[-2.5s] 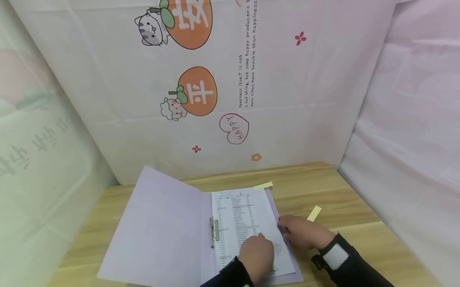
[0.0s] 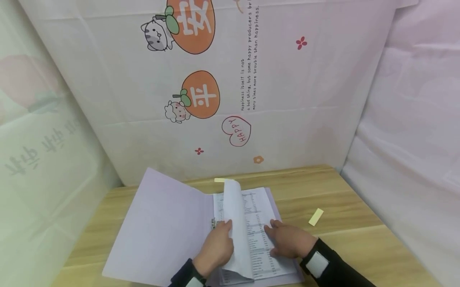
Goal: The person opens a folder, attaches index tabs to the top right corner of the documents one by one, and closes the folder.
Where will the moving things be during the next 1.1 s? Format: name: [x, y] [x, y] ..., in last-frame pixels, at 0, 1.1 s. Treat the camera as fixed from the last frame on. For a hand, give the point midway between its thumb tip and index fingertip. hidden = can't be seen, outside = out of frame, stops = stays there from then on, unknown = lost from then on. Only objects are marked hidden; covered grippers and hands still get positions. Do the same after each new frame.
printed paper sheet: [236, 230] [199, 235]
left hand: [235, 229] [188, 236]

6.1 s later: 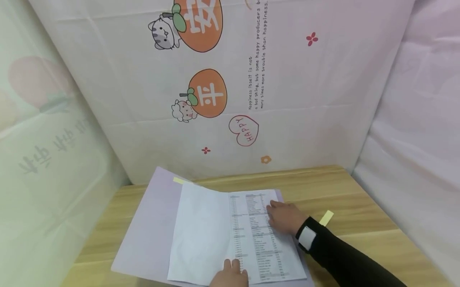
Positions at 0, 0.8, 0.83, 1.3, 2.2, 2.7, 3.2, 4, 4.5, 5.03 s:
pad of yellow index tabs: [326, 218] [326, 218] [326, 218] [326, 218] [321, 223] [323, 228] [320, 226] [268, 238] [250, 250] [247, 257]
left hand: outside outside outside outside [253, 285] outside outside [257, 279] [256, 253] [256, 257]
right hand: [272, 213] [276, 260] [276, 262] [291, 248] [328, 227] [333, 231] [328, 232] [275, 243] [258, 255] [252, 261]

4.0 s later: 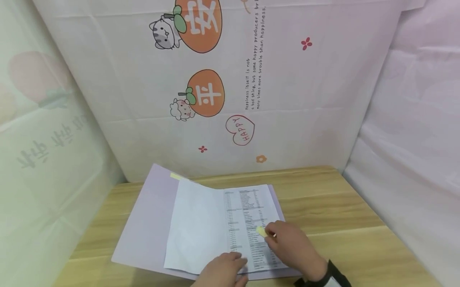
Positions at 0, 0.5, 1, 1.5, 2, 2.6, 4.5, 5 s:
pad of yellow index tabs: [263, 232] [246, 243] [243, 249] [245, 254] [243, 254] [237, 257] [330, 261] hidden
yellow index tab: hidden hidden hidden [247, 253] [246, 252] [253, 247] [318, 229] [325, 228]
left hand: [252, 272] [251, 246] [251, 250] [254, 255] [252, 253] [240, 245] [332, 277] [331, 251]
right hand: [270, 237] [253, 248] [248, 254] [252, 257] [255, 257] [261, 251] [319, 222] [327, 217]

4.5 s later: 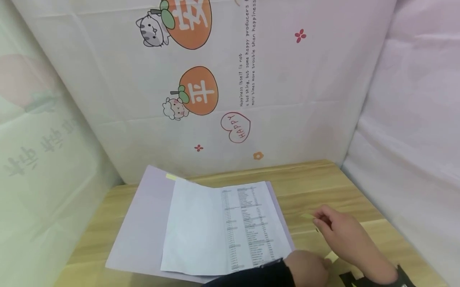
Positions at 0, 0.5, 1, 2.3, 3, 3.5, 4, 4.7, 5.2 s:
pad of yellow index tabs: [330, 258] hidden hidden [338, 219] stops
yellow index tab: [316, 226] [323, 225] [325, 224] [284, 209] [268, 210] [271, 193] [263, 186] stops
left hand: [332, 274] [330, 248] [323, 248] [286, 207] [263, 217] [258, 203] [262, 205] [264, 200] [265, 197]
right hand: [317, 220] [325, 215] [325, 211] [292, 213] [279, 210] [279, 192] [271, 185] [270, 185] [266, 182]

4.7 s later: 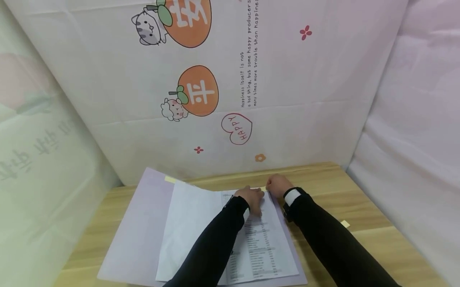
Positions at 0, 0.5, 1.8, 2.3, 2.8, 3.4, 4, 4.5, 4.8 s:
left hand: [266, 205] [267, 201] [264, 208] [264, 210] [275, 244] [279, 257] [275, 257] [272, 255] [258, 249]
right hand: [272, 188] [268, 185] [297, 196] [314, 210] [317, 212] [303, 233] [294, 241] [283, 237] [283, 232]

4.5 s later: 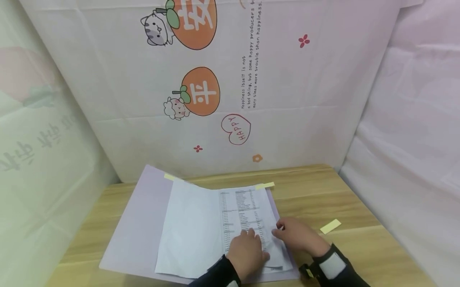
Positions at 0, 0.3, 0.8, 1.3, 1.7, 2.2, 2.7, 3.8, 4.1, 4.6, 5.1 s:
printed paper sheet: [249, 226] [251, 228] [252, 230] [245, 230] [246, 229] [233, 227] [216, 228] [195, 230] stops
yellow index tab: [265, 186] [265, 186] [262, 181] [235, 175] [231, 173] [211, 189] [192, 184] [170, 180] stops
left hand: [267, 250] [254, 244] [240, 241] [249, 220] [247, 217] [237, 223] [208, 229] [180, 234] [218, 251] [236, 265] [250, 273]
right hand: [278, 233] [278, 229] [274, 225] [253, 216] [255, 217] [264, 236] stops

